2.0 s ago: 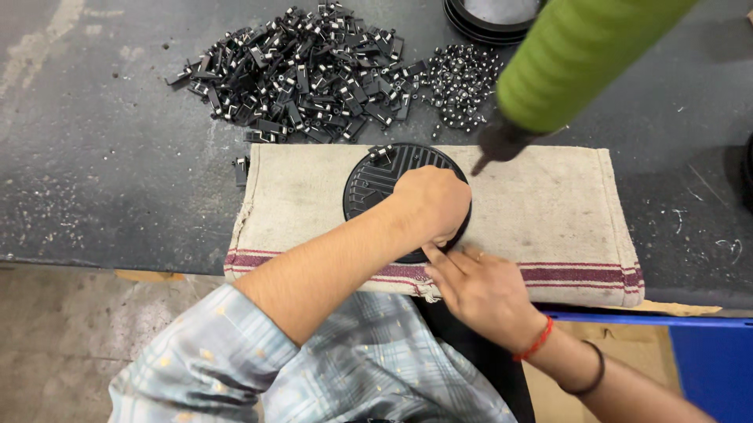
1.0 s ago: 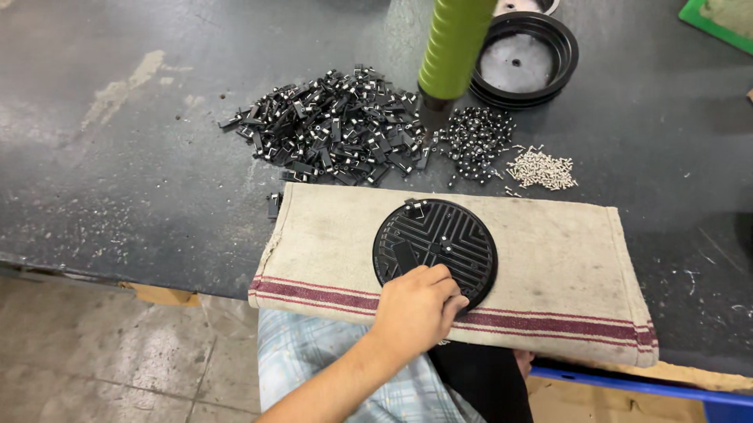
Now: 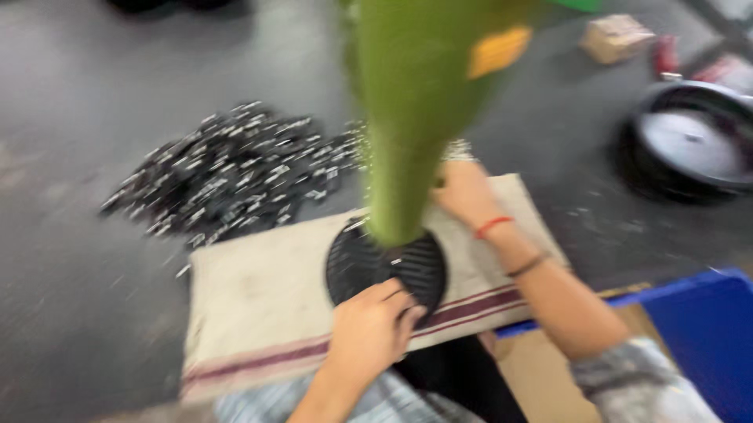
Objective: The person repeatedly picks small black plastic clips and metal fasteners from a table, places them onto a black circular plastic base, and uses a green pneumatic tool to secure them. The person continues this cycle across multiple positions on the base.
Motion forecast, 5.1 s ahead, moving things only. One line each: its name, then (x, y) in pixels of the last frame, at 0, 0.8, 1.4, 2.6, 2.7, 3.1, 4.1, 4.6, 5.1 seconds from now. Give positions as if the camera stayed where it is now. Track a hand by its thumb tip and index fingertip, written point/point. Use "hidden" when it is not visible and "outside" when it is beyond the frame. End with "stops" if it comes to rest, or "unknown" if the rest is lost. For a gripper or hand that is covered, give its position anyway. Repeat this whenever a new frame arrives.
green power screwdriver: (424, 100) (424, 100) (424, 100) (542, 178) (542, 182) (541, 197) (509, 145) (602, 140) (602, 133)
black round plastic base: (386, 273) (382, 263) (372, 269) (362, 259) (361, 258) (362, 259) (364, 256) (373, 267) (373, 267)
small silver screw: hidden (431, 271) (414, 301) (410, 283) (410, 283) (410, 283) hidden hidden hidden
left hand: (421, 311)/(409, 310) (424, 307)/(410, 307) (417, 311)/(402, 311) (409, 294)/(394, 301) (409, 294)/(394, 301) (409, 294)/(395, 299) (405, 293)/(398, 291) (406, 193)/(409, 192) (415, 187)/(419, 186)
right hand: (425, 185)/(429, 179) (445, 269)/(436, 264) (431, 295)/(421, 289) (439, 221)/(458, 202) (445, 229)/(464, 214) (437, 236)/(458, 220) (412, 240)/(424, 208) (567, 201)/(546, 161) (560, 204)/(544, 167)

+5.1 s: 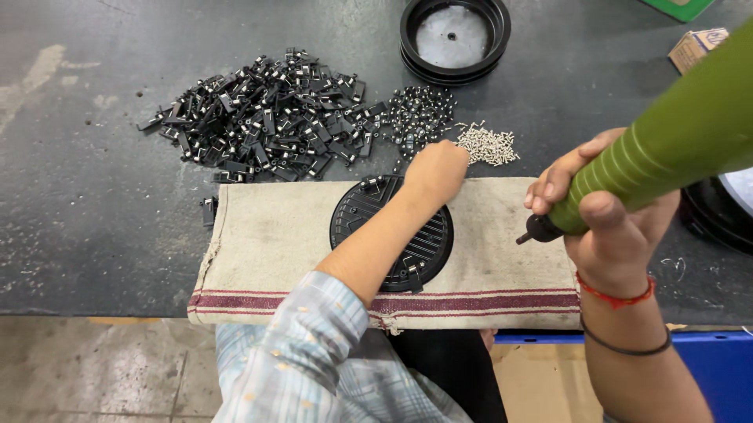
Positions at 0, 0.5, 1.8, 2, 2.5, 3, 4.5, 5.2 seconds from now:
green power screwdriver: (665, 139) (662, 131) (608, 139) (607, 144) (597, 164) (580, 206) (576, 112) (623, 93)
black round plastic base: (391, 234) (391, 234) (391, 234) (391, 234) (392, 228) (389, 225) (387, 239) (393, 279)
left hand: (449, 167)/(452, 167) (446, 166)/(449, 168) (398, 274)/(407, 254) (399, 277)/(409, 256) (407, 286)/(399, 244) (416, 283)/(395, 237) (422, 328)/(407, 261) (424, 344)/(431, 319)
right hand: (595, 198)/(589, 160) (566, 212)/(562, 170) (498, 233)/(503, 192) (493, 235)/(500, 196) (465, 237)/(479, 204) (440, 235)/(461, 212) (423, 216)/(439, 193) (474, 194)/(493, 163)

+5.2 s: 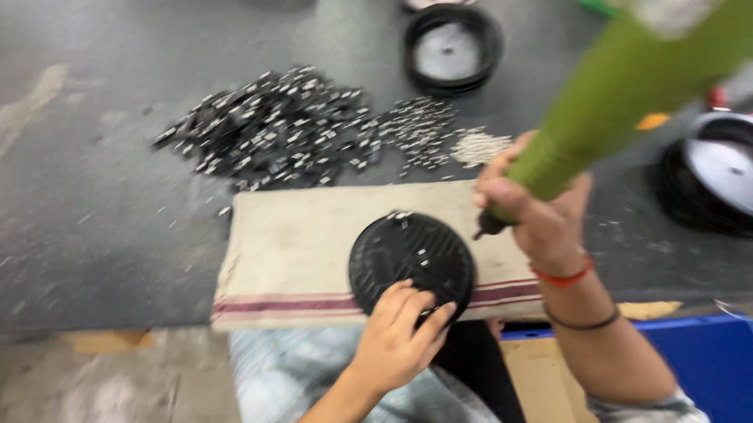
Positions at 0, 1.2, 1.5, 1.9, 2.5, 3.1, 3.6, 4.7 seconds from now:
green power screwdriver: (606, 100) (329, 9) outside outside outside outside outside (511, 61)
black round plastic base: (412, 270) outside stops
black round plastic base: (451, 48) (451, 48) (451, 48) (451, 48) (451, 48) (451, 48) (469, 37) (404, 270)
left hand: (445, 329)/(453, 302) (462, 362)/(461, 340) (452, 365)/(445, 347) (419, 373)/(415, 362) (406, 391)/(414, 379) (416, 122)/(415, 104) (453, 78)/(450, 69) (443, 242)/(429, 208)
right hand: (495, 183)/(509, 156) outside outside (585, 299)/(587, 281) (561, 307)/(558, 287) (517, 242)/(516, 227) (523, 241)/(520, 229) (426, 121)/(439, 59)

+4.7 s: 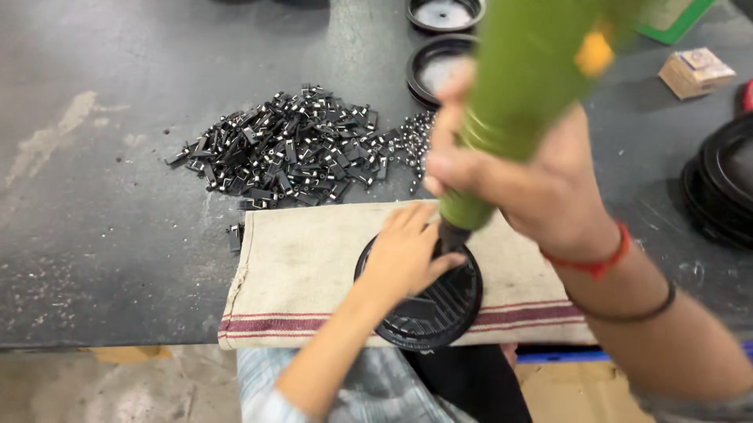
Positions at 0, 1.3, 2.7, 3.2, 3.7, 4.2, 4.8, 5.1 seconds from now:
green power screwdriver: (524, 76) (591, 178) (622, 168) (616, 163) (605, 159) (586, 162) (578, 168) (577, 167)
black round plastic base: (419, 290) (432, 282) stops
left hand: (457, 262)/(442, 227) (379, 210)/(384, 192) (411, 201)/(402, 187) (423, 238)/(422, 229) (425, 269)/(430, 259) stops
right hand: (439, 157)/(450, 96) (454, 208)/(477, 186) (512, 196)/(535, 178) (495, 201)/(516, 178) (483, 204)/(504, 183) (465, 196)/(486, 182) (463, 202)/(484, 185) (460, 204)/(481, 189)

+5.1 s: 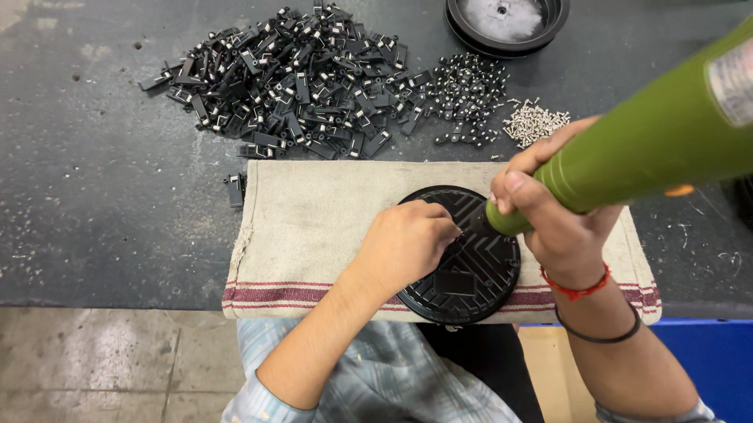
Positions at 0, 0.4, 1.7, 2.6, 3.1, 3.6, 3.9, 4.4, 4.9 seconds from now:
green power screwdriver: (641, 139) (648, 131) (656, 72) outside stops
black round plastic base: (454, 254) (456, 252) (455, 266) (429, 219) stops
black plastic clip with metal spring: hidden hidden hidden hidden (344, 169) (436, 280) (440, 278) (438, 274) (445, 302)
small black and metal fastener: (460, 231) (461, 229) (449, 209) stops
left hand: (447, 241)/(453, 236) (444, 234)/(454, 227) (476, 328)/(467, 267) (367, 172)/(362, 162) (361, 176)/(342, 172) (427, 291)/(427, 275) (428, 284)/(427, 273) (425, 282)/(425, 284) (429, 302)/(435, 311)
right hand: (516, 176)/(549, 160) (516, 175)/(549, 156) (548, 124)/(580, 99) (537, 191)/(536, 175) (486, 227)/(486, 211) (451, 285)/(444, 274) (454, 281)/(454, 269) (453, 274)/(449, 271) (458, 309)/(452, 314)

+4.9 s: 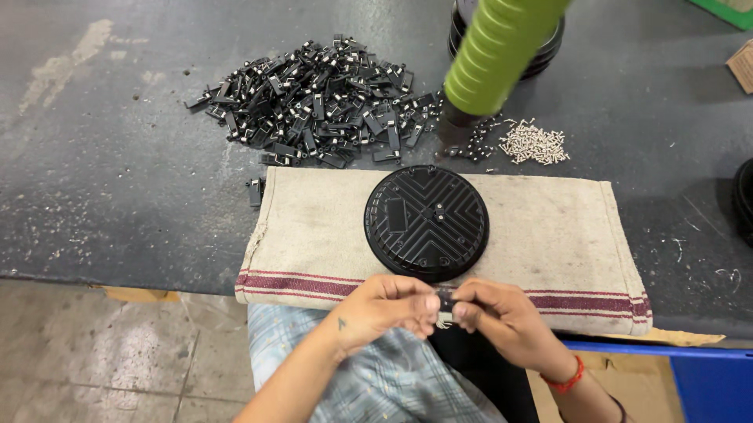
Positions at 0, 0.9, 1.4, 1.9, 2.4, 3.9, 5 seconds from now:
green power screwdriver: (497, 56) (497, 56) (497, 56) (497, 56) (497, 56) (497, 56) (651, 205)
black plastic clip with metal spring: (445, 301) (436, 278) (440, 270) hidden hidden (456, 280) (457, 271)
left hand: (428, 299)/(435, 309) (437, 266)/(425, 249) (444, 266)/(436, 263) (461, 269)/(449, 267) (455, 270)/(447, 267) (460, 274)/(450, 270) (463, 271)/(453, 267)
right hand: (457, 308)/(453, 314) (428, 290)/(453, 294) (525, 222)/(525, 213) (486, 170)/(498, 169) (497, 186)/(496, 180) (483, 238)/(504, 225) (549, 206)/(582, 189)

